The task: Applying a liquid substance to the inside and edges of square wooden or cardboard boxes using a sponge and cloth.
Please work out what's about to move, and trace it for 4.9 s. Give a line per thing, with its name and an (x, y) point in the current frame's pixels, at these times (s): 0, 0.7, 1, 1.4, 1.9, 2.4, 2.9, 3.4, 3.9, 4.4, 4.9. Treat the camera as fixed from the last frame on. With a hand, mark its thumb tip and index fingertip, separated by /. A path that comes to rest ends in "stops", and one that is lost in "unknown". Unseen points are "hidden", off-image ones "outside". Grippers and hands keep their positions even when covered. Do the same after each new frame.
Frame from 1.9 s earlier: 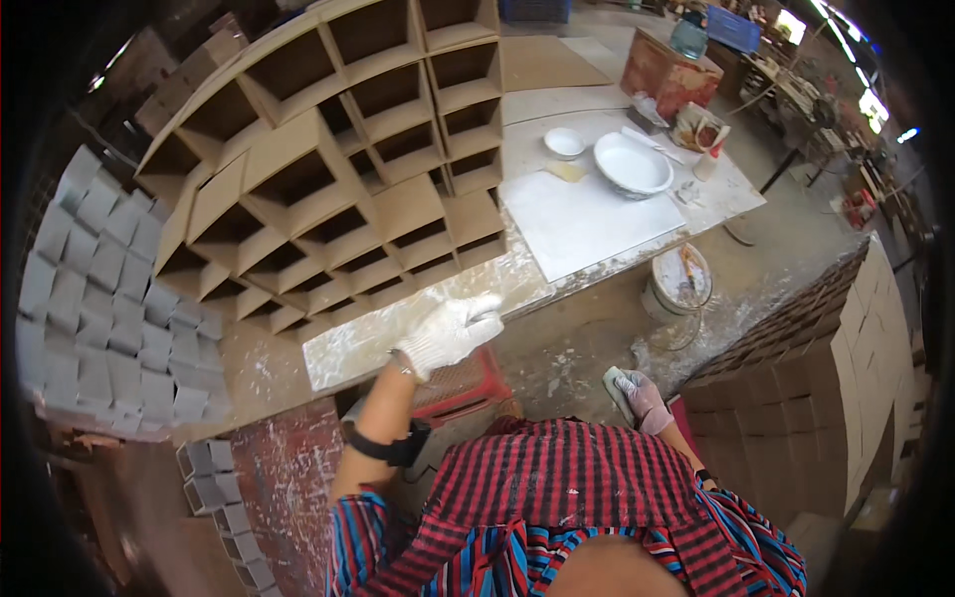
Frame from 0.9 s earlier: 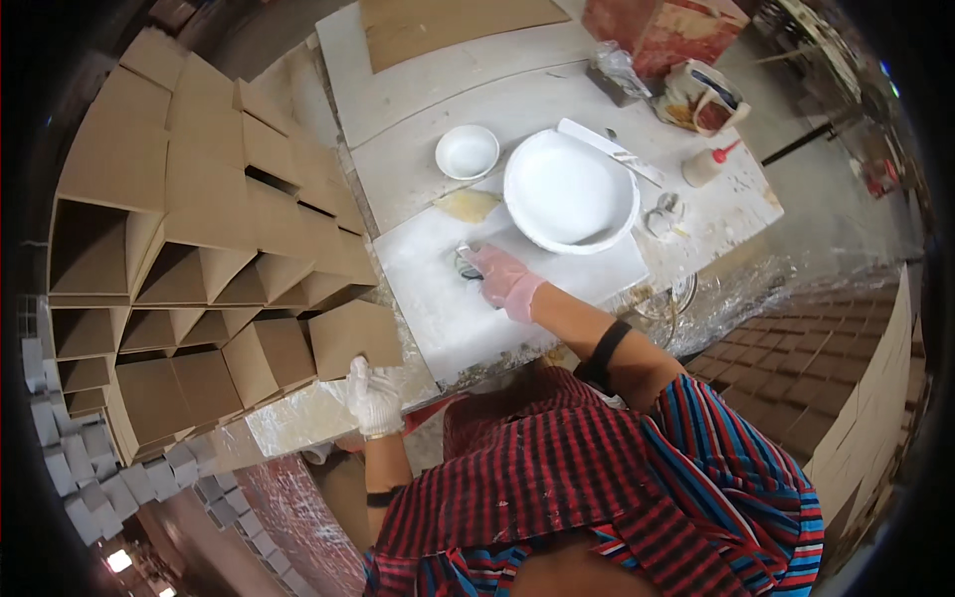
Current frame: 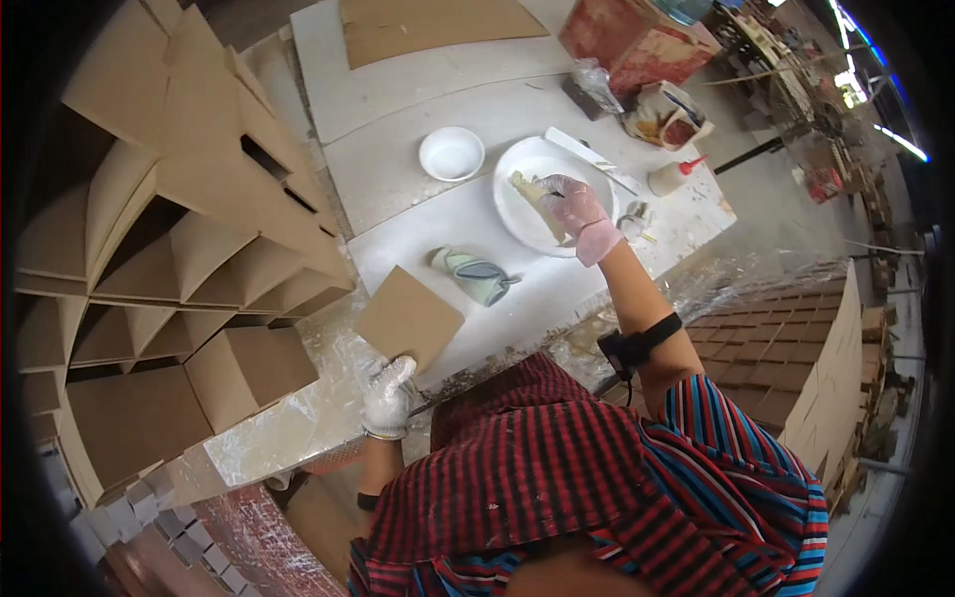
square brown box: (407, 319) (422, 306) (422, 323) (400, 335) (414, 346) (418, 337) (422, 334) stops
flat yellow sponge: (537, 201) (574, 211) (549, 231) (382, 306) (416, 338) (423, 336) (437, 311) (459, 329) (443, 332) (395, 313) (445, 273)
left hand: (408, 360)/(408, 349) (389, 348)/(389, 336) (371, 360)/(381, 339) (376, 359)/(368, 332) (392, 367)/(380, 336) (397, 362)/(388, 330) (393, 362)/(370, 338) (396, 361)/(374, 336) stops
right hand: (542, 198)/(537, 186) (580, 206)/(570, 198) (558, 222)/(545, 217) (412, 338)/(390, 306) (428, 359)/(407, 355) (418, 358)/(407, 350) (459, 305)/(455, 297) (483, 323)/(471, 318) (464, 324)/(448, 320) (401, 314)/(397, 304) (448, 275)/(447, 264)

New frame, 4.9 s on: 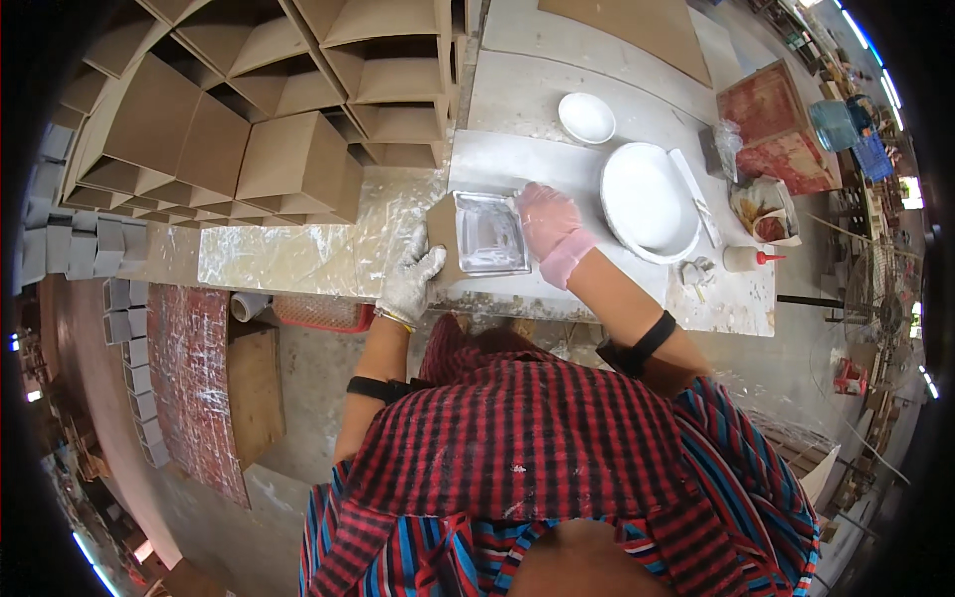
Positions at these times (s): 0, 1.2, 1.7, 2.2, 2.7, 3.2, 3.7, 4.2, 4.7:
flat yellow sponge: (522, 203) (464, 275) (523, 209) (527, 270) (523, 197) (524, 238) (530, 260) (505, 241) (492, 270)
right hand: (522, 207)/(526, 199) (494, 278)/(459, 273) (533, 212)/(519, 205) (535, 275)/(524, 260) (535, 199)/(517, 192) (524, 228)/(534, 226) (533, 266)/(532, 258) (518, 245)/(495, 228) (506, 274)/(483, 264)

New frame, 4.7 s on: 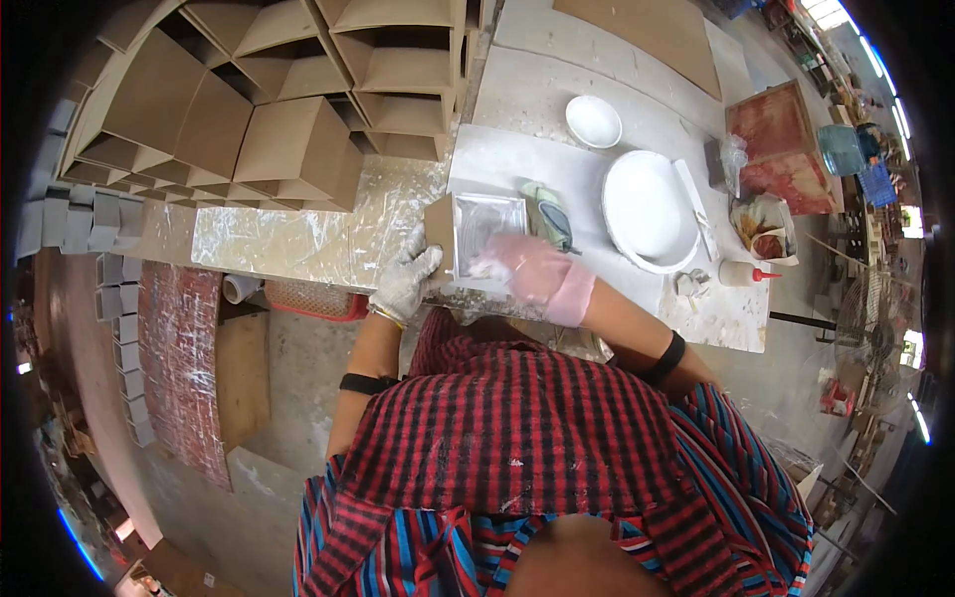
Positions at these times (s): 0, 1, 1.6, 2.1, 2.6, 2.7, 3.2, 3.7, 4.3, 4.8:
square brown box: (479, 236) (471, 240) (462, 236) (474, 234) (473, 240) (489, 230) (509, 242) (529, 237) (523, 242) (523, 242)
folded green cloth: (548, 215) (548, 215) (548, 215) (548, 215) (546, 195) (575, 185) (565, 176) (613, 209) (530, 295) (490, 309)
flat yellow sponge: (486, 266) (471, 217) (461, 190) (563, 151) (556, 185) stops
left hand: (436, 252)/(432, 223) (428, 254)/(423, 230) (438, 251)/(430, 222) (426, 253)/(420, 228) (457, 245)/(459, 225) (484, 238)/(484, 211) (532, 284)/(540, 253) (533, 300)/(533, 231) (500, 294)/(494, 213) (497, 283)/(481, 205)
right hand: (501, 271)/(478, 259) (463, 246)/(462, 216) (468, 214)/(466, 183) (553, 173)/(549, 142) (523, 220)/(532, 191) (547, 198)/(556, 169) (525, 201)/(525, 168) (576, 221)/(576, 192) (517, 294)/(529, 256) (500, 288)/(509, 257)

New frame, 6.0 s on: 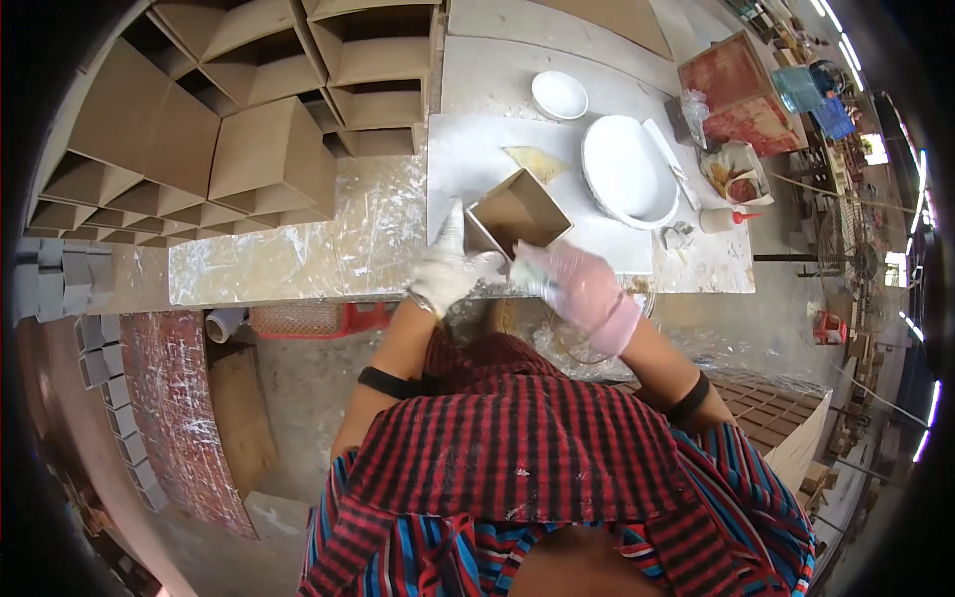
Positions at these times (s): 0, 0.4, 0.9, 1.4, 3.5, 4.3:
square brown box: (518, 219) (512, 226) (504, 221) (460, 227) (539, 145) (522, 139)
folded green cloth: (533, 273) (521, 160) (546, 143) (611, 193) (668, 137) (634, 173)
left hand: (495, 260)/(450, 196) (486, 226)/(446, 196) (467, 243)/(462, 204) (494, 224)/(486, 221) (505, 113)/(541, 106) (480, 110)/(509, 91)
right hand: (542, 271)/(520, 243) (516, 172)/(506, 151) (526, 165)/(527, 150) (589, 207)/(589, 170) (627, 143)/(643, 112) (632, 181)/(638, 166)

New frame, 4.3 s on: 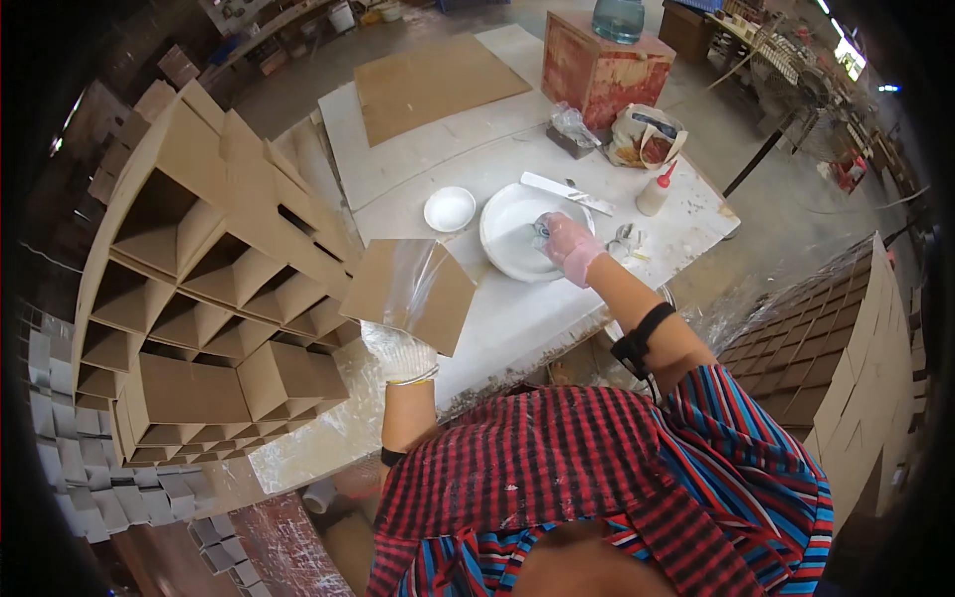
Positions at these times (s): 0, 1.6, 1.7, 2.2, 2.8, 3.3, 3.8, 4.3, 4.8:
square brown box: (409, 294) (451, 247) (446, 247) (409, 252) (445, 270) (457, 277) (449, 284) (416, 272) (430, 265)
folded green cloth: (533, 236) (509, 162) (505, 164) (452, 262) (442, 197) (428, 208) (406, 254) (405, 176) (394, 187)
left hand: (368, 297)/(379, 269) (400, 249)/(422, 221) (396, 250)/(419, 223) (375, 248)/(401, 224) (383, 252)/(419, 237) (403, 263)/(423, 253) (403, 254)/(423, 239) (343, 252)/(380, 230) (352, 242)/(394, 220)
right hand: (543, 239)/(542, 221) (494, 183)/(491, 152) (499, 177)/(496, 148) (461, 269)/(437, 241) (440, 212)/(426, 194) (430, 215)/(410, 179) (406, 268)/(374, 236) (415, 203)/(391, 153) (407, 187)/(361, 170)

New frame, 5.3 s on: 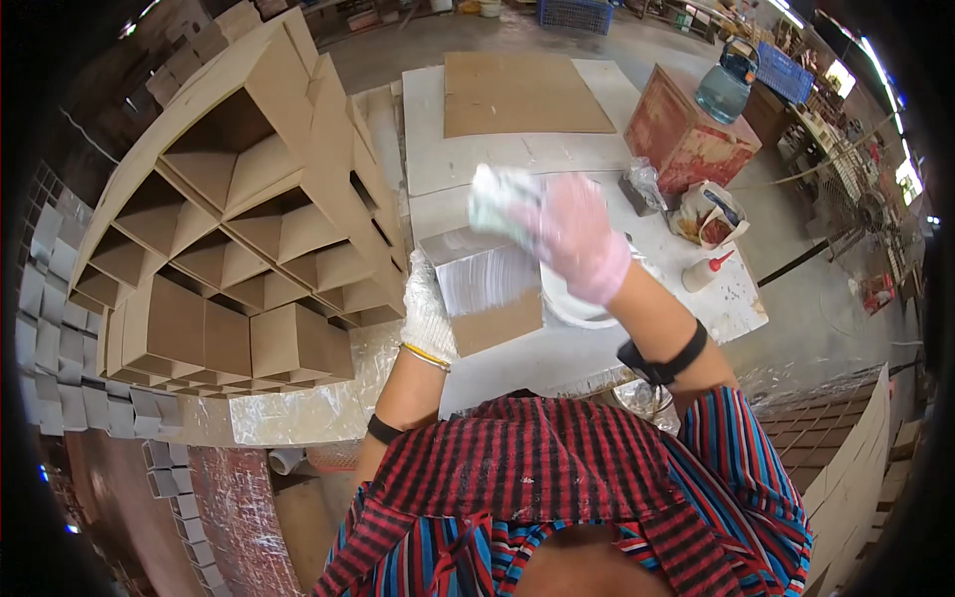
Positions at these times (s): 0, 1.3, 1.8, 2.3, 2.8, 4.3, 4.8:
square brown box: (483, 287) (513, 299) (517, 303) (513, 302) (510, 308) (466, 271) (475, 277)
folded green cloth: (504, 203) (461, 247) (494, 180) (482, 233) (487, 265) (511, 260) (535, 241)
left hand: (419, 243)/(472, 235) (461, 255)/(490, 251) (463, 268)/(489, 267) (462, 265)/(496, 263) (461, 270)/(499, 271) (431, 259)/(463, 241) (429, 263)/(467, 243)
right hand: (520, 214)/(478, 177) (465, 263)/(429, 228) (495, 202)/(481, 173) (492, 248)/(458, 215) (501, 264)/(461, 243) (508, 269)/(497, 241) (536, 250)/(534, 219)

